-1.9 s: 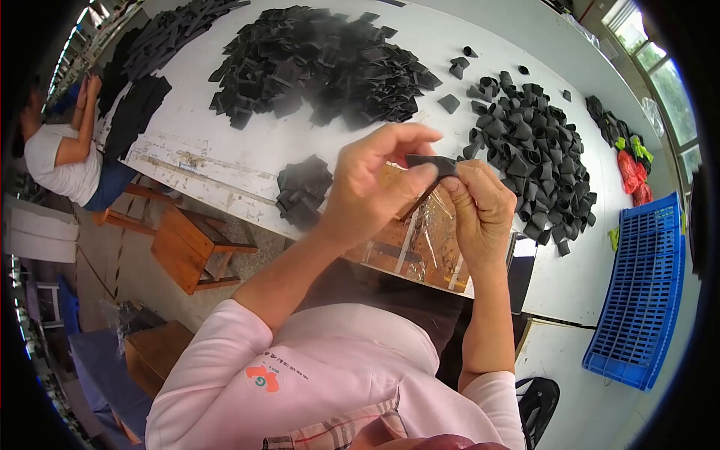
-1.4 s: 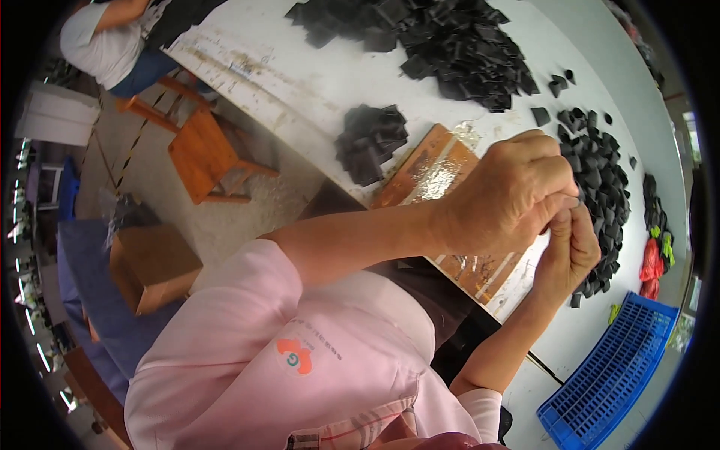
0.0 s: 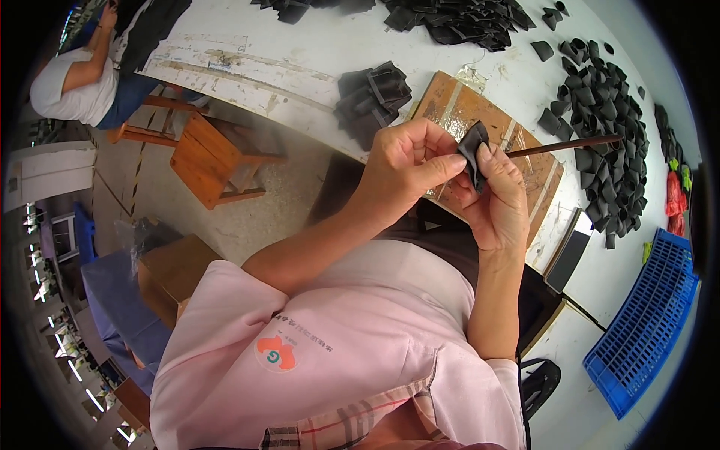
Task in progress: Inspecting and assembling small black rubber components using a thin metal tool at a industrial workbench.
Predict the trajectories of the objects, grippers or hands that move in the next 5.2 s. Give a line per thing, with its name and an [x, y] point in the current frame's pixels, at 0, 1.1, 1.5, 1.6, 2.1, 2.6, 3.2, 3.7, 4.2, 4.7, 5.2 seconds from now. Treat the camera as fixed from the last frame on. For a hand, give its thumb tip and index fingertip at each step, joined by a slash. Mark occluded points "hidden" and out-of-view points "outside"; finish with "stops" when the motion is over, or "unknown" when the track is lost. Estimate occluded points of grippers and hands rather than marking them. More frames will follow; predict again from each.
small black fabric piece: [474, 151] [540, 170] [571, 129] [576, 122] [579, 135] [574, 125] [558, 120] hidden hidden hidden hidden
small black fabric piece: hidden hidden hidden hidden hidden hidden hidden hidden hidden [413, 108] [463, 147]
left hand: [458, 160]/[460, 149] [522, 138]/[528, 130] [555, 107]/[557, 101] [556, 96]/[557, 94] [584, 141]/[599, 105] [555, 88]/[563, 89] [525, 90]/[525, 87] [388, 98]/[376, 76] [378, 89]/[378, 84] [408, 102]/[405, 93] [442, 146]/[447, 144]
right hand: [487, 148]/[474, 152] [572, 162]/[550, 179] [601, 117]/[577, 141] [603, 112]/[578, 136] [589, 152]/[591, 136] [575, 139]/[581, 142] [583, 140]/[582, 146] [521, 174]/[501, 178] [484, 172]/[470, 181] [491, 174]/[489, 175] [479, 166]/[468, 170]

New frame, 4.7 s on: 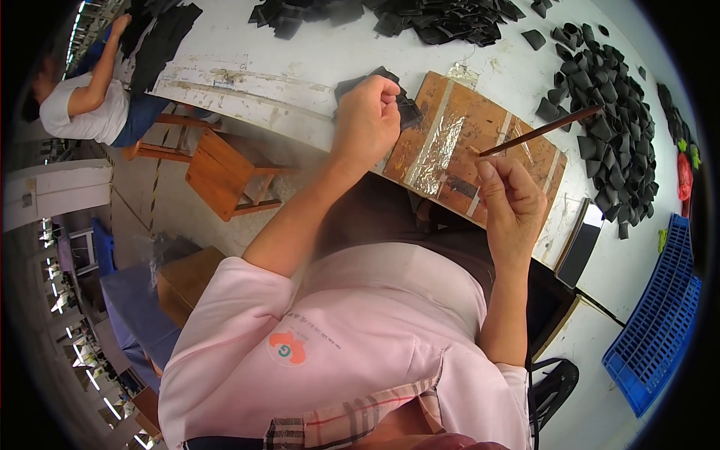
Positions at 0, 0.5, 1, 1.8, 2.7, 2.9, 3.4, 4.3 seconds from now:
small black fabric piece: [405, 110] [456, 144] [495, 181] [493, 184] [499, 153] [514, 172] [558, 104] [551, 95]
left hand: [400, 105]/[396, 97] [435, 145]/[439, 143] [487, 175]/[488, 173] [475, 170]/[478, 170] [489, 151]/[486, 136] [499, 166]/[506, 146] [538, 84]/[546, 72] [526, 64]/[532, 55]
right hand: [483, 167]/[482, 169] [473, 161]/[464, 166] [509, 166]/[497, 161] [499, 168]/[486, 167] [505, 164]/[507, 163] [524, 172]/[520, 174] [579, 100]/[565, 118] [561, 124]/[575, 124]

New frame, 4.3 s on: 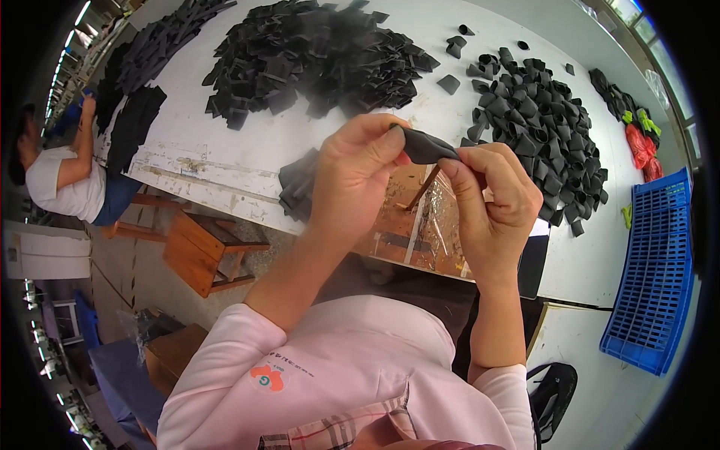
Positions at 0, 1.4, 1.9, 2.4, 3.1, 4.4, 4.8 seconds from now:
small black fabric piece: hidden [379, 218] [401, 232] [406, 216] [443, 173] [439, 166] [438, 157]
left hand: [397, 132]/[402, 121] [365, 211]/[375, 208] [382, 226]/[388, 225] [397, 219]/[395, 213] [410, 160]/[422, 141] [439, 132]/[441, 120] [420, 135]/[421, 129]
right hand: [443, 168]/[457, 162] [405, 202]/[385, 209] [419, 216]/[417, 207] [413, 222]/[416, 215] [468, 143]/[458, 176] [438, 173]/[451, 152] [437, 172]/[446, 146]

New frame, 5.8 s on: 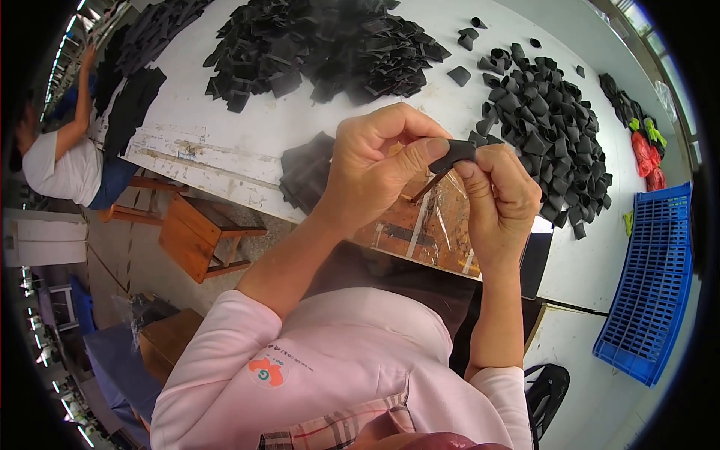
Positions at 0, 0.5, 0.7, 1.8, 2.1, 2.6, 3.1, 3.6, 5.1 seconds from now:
small black fabric piece: [453, 155] [480, 143] [577, 97] hidden hidden hidden hidden hidden hidden
small black fabric piece: hidden hidden hidden [417, 225] [402, 224] [420, 195] [441, 199] [454, 159] [455, 139]
left hand: [440, 143]/[440, 141] [412, 131]/[415, 133] [324, 130]/[321, 121] [401, 210]/[403, 204] [399, 214]/[400, 210] [404, 196]/[399, 180] [419, 183]/[425, 177] [436, 140]/[440, 134] [425, 122]/[424, 123]
right hand: [458, 159]/[463, 163] [486, 151]/[485, 161] [546, 133]/[519, 126] [428, 203]/[414, 204] [418, 206]/[431, 198] [424, 208]/[427, 202] [459, 190]/[449, 204] [471, 140]/[456, 164] [457, 155]/[468, 146]

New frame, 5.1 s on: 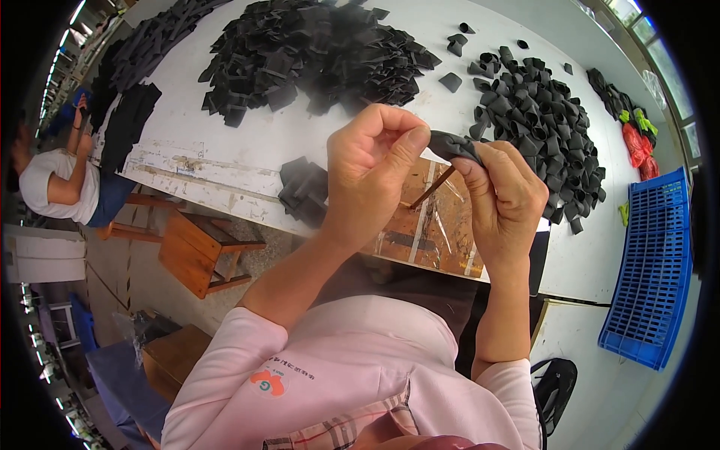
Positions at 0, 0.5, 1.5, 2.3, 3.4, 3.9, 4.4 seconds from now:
small black fabric piece: [452, 147] [460, 169] [454, 163] [443, 150] hidden hidden hidden
left hand: [423, 132]/[422, 133] [446, 154]/[444, 155] [452, 148]/[450, 145] [427, 147]/[428, 138] [366, 267]/[369, 264] [373, 268]/[377, 267] [373, 264]/[376, 262]
right hand: [455, 162]/[465, 153] [462, 172]/[453, 164] [462, 160]/[456, 157] [465, 152]/[468, 154] outside outside outside

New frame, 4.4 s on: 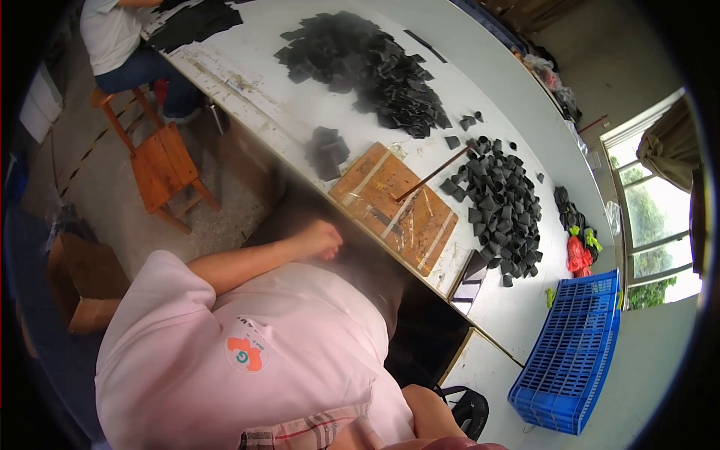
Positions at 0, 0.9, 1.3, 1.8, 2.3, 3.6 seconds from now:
small black fabric piece: hidden hidden [365, 187] [394, 195] hidden [447, 165]
left hand: [337, 244]/[339, 245] [322, 172]/[317, 163] [346, 184]/[345, 180] [386, 182]/[386, 190] [406, 206]/[403, 203] [436, 155]/[440, 151]
right hand: outside [384, 215]/[391, 213] [364, 186]/[366, 188] [398, 215]/[401, 197] [409, 204]/[417, 199] [466, 152]/[453, 164]

